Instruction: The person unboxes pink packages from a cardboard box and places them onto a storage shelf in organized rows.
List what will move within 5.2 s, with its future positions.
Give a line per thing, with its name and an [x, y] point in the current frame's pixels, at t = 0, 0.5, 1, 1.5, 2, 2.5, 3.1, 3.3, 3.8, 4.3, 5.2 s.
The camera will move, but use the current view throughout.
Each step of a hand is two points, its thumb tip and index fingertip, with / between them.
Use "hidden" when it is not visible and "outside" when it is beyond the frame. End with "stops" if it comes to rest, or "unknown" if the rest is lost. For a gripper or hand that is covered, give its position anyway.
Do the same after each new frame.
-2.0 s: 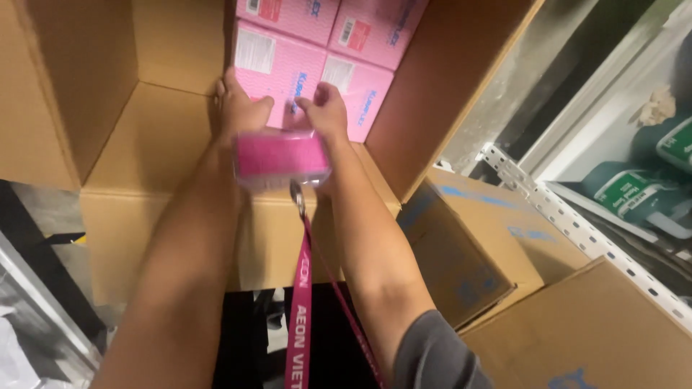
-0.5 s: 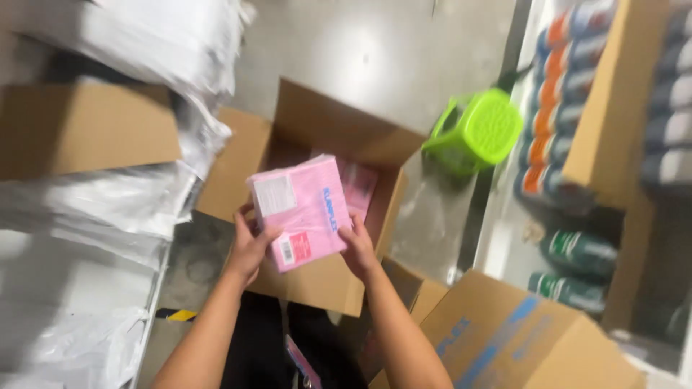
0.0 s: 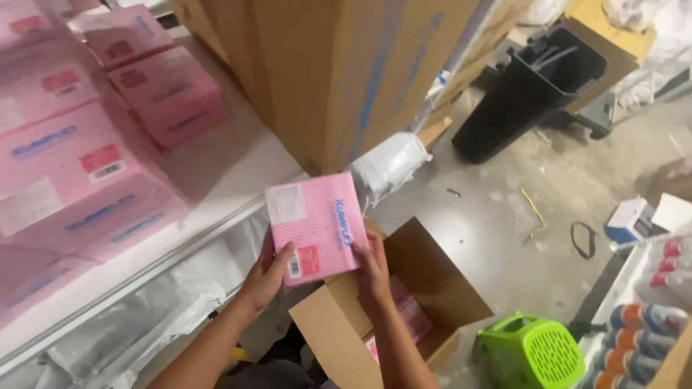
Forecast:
pink Kuraflex cloth package: [316, 228] [203, 157] [203, 152] [212, 146] [193, 140] [202, 136] stops
pink Kuraflex cloth package: [124, 36] [124, 36] [124, 36] [124, 36] [124, 36] [137, 35] [139, 36] [144, 37] [144, 37] [126, 39] [119, 33]
left hand: [290, 246]/[276, 220] [213, 201]/[180, 180] [232, 217]/[184, 196] [235, 189]/[230, 167] [217, 168]/[214, 146] [123, 5]/[122, 2] [181, 43]/[150, 32] [182, 32]/[143, 28] [179, 45]/[159, 29] [174, 22]/[146, 32] [189, 14]/outside
right hand: [357, 245]/[356, 234] [246, 150]/[250, 153] [246, 148]/[257, 163] [251, 156]/[267, 135] [239, 150]/[251, 150] [199, 104]/[208, 83] [192, 90]/[188, 82] [192, 98]/[193, 86] [189, 86]/[197, 73] [200, 109]/[215, 78] [243, 124]/[242, 110]

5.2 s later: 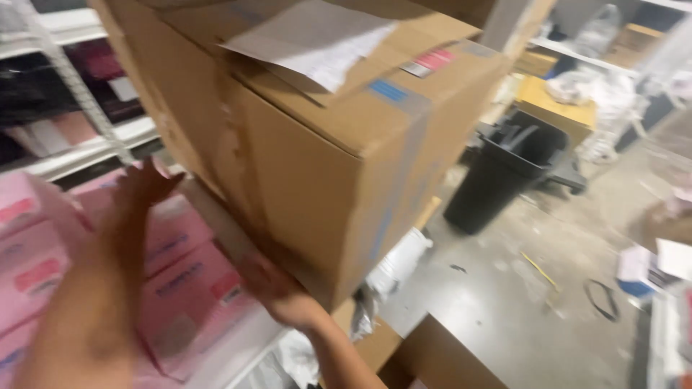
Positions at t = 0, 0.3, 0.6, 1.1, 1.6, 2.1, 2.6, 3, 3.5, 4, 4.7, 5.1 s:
pink Kuraflex cloth package: [114, 194] hidden hidden hidden hidden hidden hidden hidden [99, 186] stops
pink Kuraflex cloth package: hidden hidden outside outside outside outside outside outside outside [121, 156] [95, 153] [56, 148]
left hand: [187, 178]/[176, 161] [270, 294]/[250, 270] outside outside outside outside outside outside outside [108, 184]/[99, 184] [131, 200]/[121, 184] [161, 191]/[145, 174]
right hand: [246, 285]/[244, 264] outside outside outside outside outside outside outside outside/[400, 379] [209, 168]/[213, 146] [160, 164]/[162, 128] [184, 187]/[172, 152]

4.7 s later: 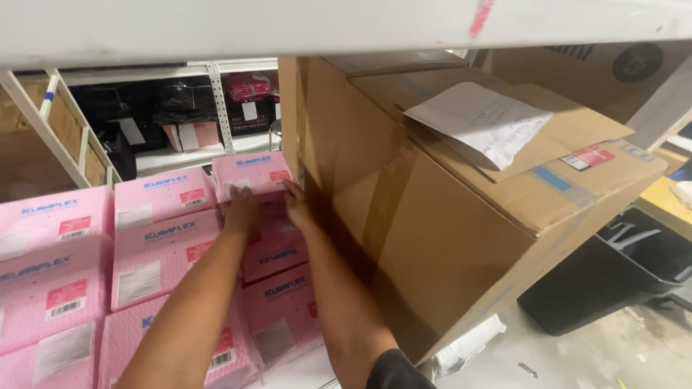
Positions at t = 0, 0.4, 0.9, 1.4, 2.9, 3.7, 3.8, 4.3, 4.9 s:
pink Kuraflex cloth package: outside outside outside outside outside outside outside [306, 273] [264, 221]
left hand: [254, 214]/[250, 199] [286, 215]/[276, 198] outside outside outside outside outside [266, 303]/[239, 276] [265, 256]/[222, 245]
right hand: [287, 193]/[297, 165] [308, 219]/[307, 189] outside outside outside outside outside [362, 276]/[361, 257] [311, 236]/[323, 224]

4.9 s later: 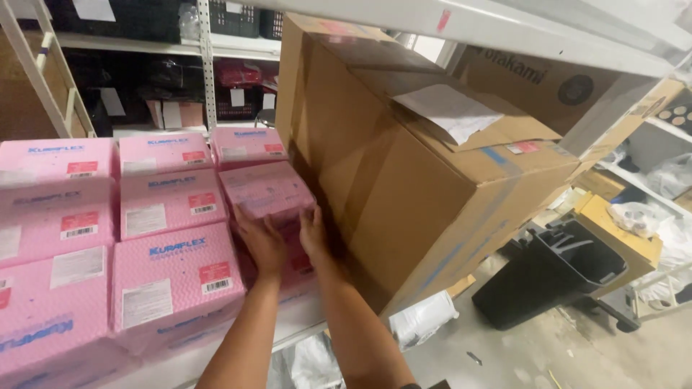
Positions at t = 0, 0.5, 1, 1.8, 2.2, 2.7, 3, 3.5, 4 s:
pink Kuraflex cloth package: [266, 192] [264, 191] hidden hidden hidden hidden hidden hidden [258, 180]
left hand: [267, 217]/[235, 205] [290, 236]/[253, 214] outside outside outside outside outside outside outside
right hand: [302, 211]/[311, 202] [298, 235]/[310, 213] outside outside outside outside outside outside outside

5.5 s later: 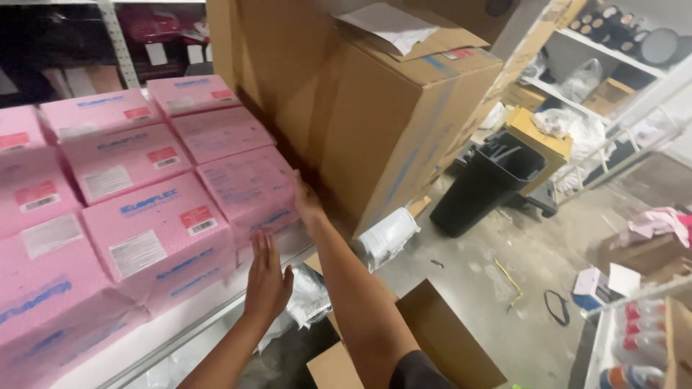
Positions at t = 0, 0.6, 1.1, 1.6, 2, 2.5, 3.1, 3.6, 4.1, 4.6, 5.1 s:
left hand: [290, 267]/[268, 232] outside outside outside outside outside outside outside outside outside outside
right hand: [298, 173]/[298, 180] outside outside outside outside outside outside outside outside outside unknown

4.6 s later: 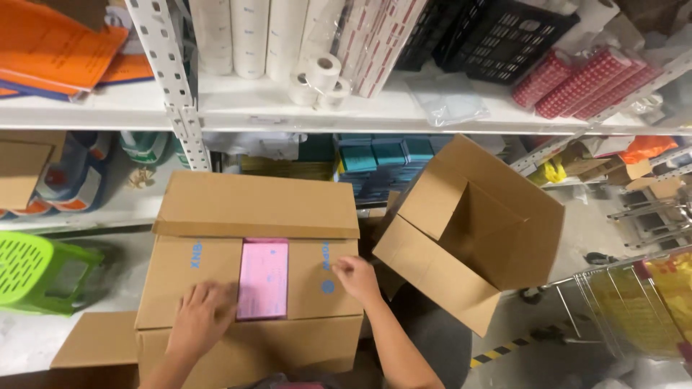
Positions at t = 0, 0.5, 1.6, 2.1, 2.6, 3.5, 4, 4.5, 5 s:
cardboard box with blue XNB-70PW print: [254, 270] [261, 254] [263, 244] [261, 271] [258, 272] [260, 253] stops
left hand: [233, 310]/[226, 286] [231, 218]/[224, 185] [189, 175]/[174, 183] [174, 191]/[164, 206] [210, 205]/[179, 190] [206, 219]/[201, 194] [88, 241]/[58, 212] [122, 244]/[77, 232] [257, 235]/[233, 223]
right hand: [334, 268]/[338, 263] [339, 212]/[352, 190] [324, 198]/[350, 173] [330, 201]/[345, 186] [315, 203]/[340, 190] [320, 222]/[322, 197] [418, 224]/[419, 209] [410, 237]/[417, 226] [301, 225]/[308, 217]

